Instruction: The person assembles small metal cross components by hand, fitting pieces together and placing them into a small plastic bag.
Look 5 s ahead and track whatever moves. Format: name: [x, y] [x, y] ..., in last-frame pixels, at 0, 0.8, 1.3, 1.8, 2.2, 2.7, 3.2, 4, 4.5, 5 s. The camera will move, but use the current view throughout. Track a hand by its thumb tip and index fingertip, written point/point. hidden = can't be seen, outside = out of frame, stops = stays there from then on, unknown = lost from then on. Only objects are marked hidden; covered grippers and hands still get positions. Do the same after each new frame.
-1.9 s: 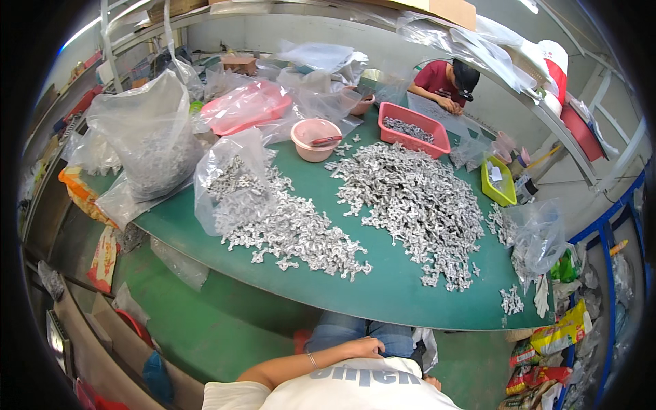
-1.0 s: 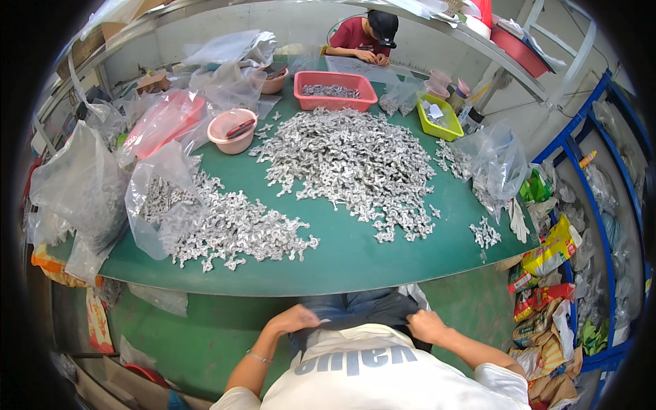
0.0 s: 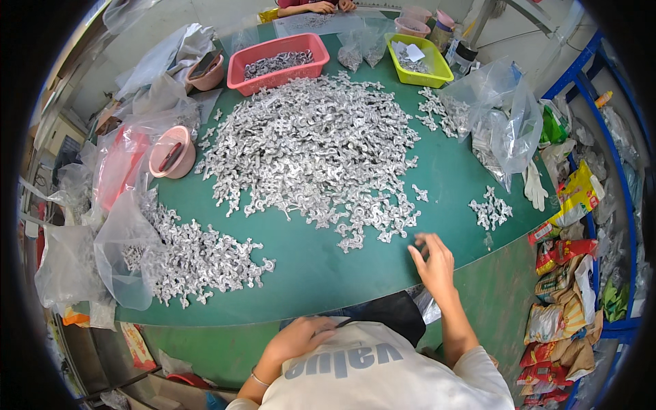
small metal cross piece: [423, 249] [391, 250] [384, 257] [271, 266] [271, 266] [271, 266] [271, 266] [271, 266] hidden hidden
small metal cross piece: [388, 233] [388, 233] [388, 233] [389, 237] [375, 263] [377, 263] [381, 261] [410, 258] [309, 258] [294, 261]
small metal cross piece: hidden hidden hidden hidden hidden hidden hidden hidden [411, 217] [421, 230]
left hand: [331, 332]/[334, 322] [377, 269]/[378, 242] [379, 274]/[381, 248] [267, 273]/[264, 254] [361, 273]/[362, 247] [368, 273]/[371, 276] [370, 269]/[375, 272] [401, 259]/[403, 267] [309, 263]/[311, 252] [305, 270]/[305, 250]
right hand: [410, 251]/[417, 244] [406, 260]/[401, 253] [398, 270]/[395, 258] [399, 246]/[403, 235] [392, 264]/[391, 257] [396, 267]/[391, 266] [398, 273]/[396, 269] [421, 289]/[426, 273] [415, 239]/[420, 230] [425, 228]/[424, 227]

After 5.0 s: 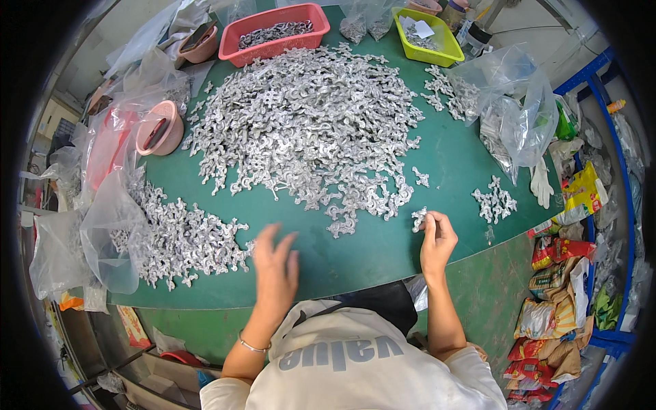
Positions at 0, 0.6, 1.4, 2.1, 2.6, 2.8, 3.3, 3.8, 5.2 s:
small metal cross piece: [278, 247] [257, 249] [257, 249] [257, 249] [257, 249] [257, 249] hidden hidden hidden
small metal cross piece: [419, 218] [383, 253] [391, 265] [396, 267] [326, 234] [384, 246] [291, 235] hidden [262, 250]
small metal cross piece: hidden hidden hidden hidden hidden hidden [405, 194] [411, 198] [399, 257]
left hand: [292, 254]/[292, 234] [373, 265]/[373, 247] [373, 273]/[377, 272] [374, 273]/[381, 276] [315, 247]/[320, 248] [365, 258]/[369, 258] [288, 252]/[284, 246] [280, 259]/[277, 242] [379, 278]/[383, 261]
right hand: [424, 216]/[423, 215] [400, 254]/[396, 241] [408, 254]/[404, 265] [413, 255]/[412, 267] [424, 221]/[418, 217] [400, 249]/[393, 231] [424, 212]/[427, 198] [416, 208]/[419, 202] [419, 256]/[405, 236]

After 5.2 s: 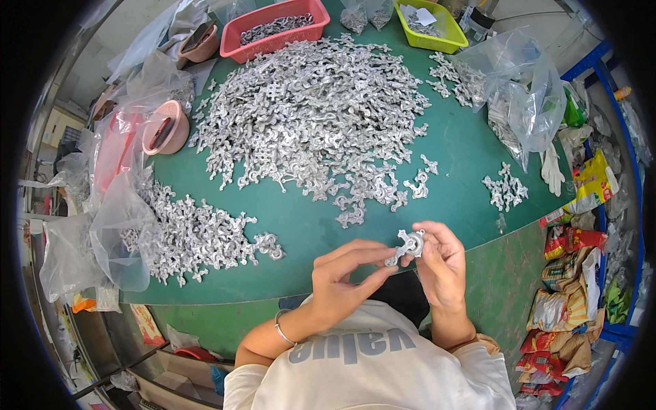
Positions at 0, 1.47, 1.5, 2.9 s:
small metal cross piece: [407, 246] [411, 246] [411, 246] [267, 242]
left hand: [387, 269]/[390, 251] [386, 252]/[390, 256] [387, 253]/[391, 256] [377, 257]/[381, 247]
right hand: [427, 245]/[413, 224] [428, 235]/[423, 243] [427, 232]/[422, 240] [428, 188]/[437, 179]

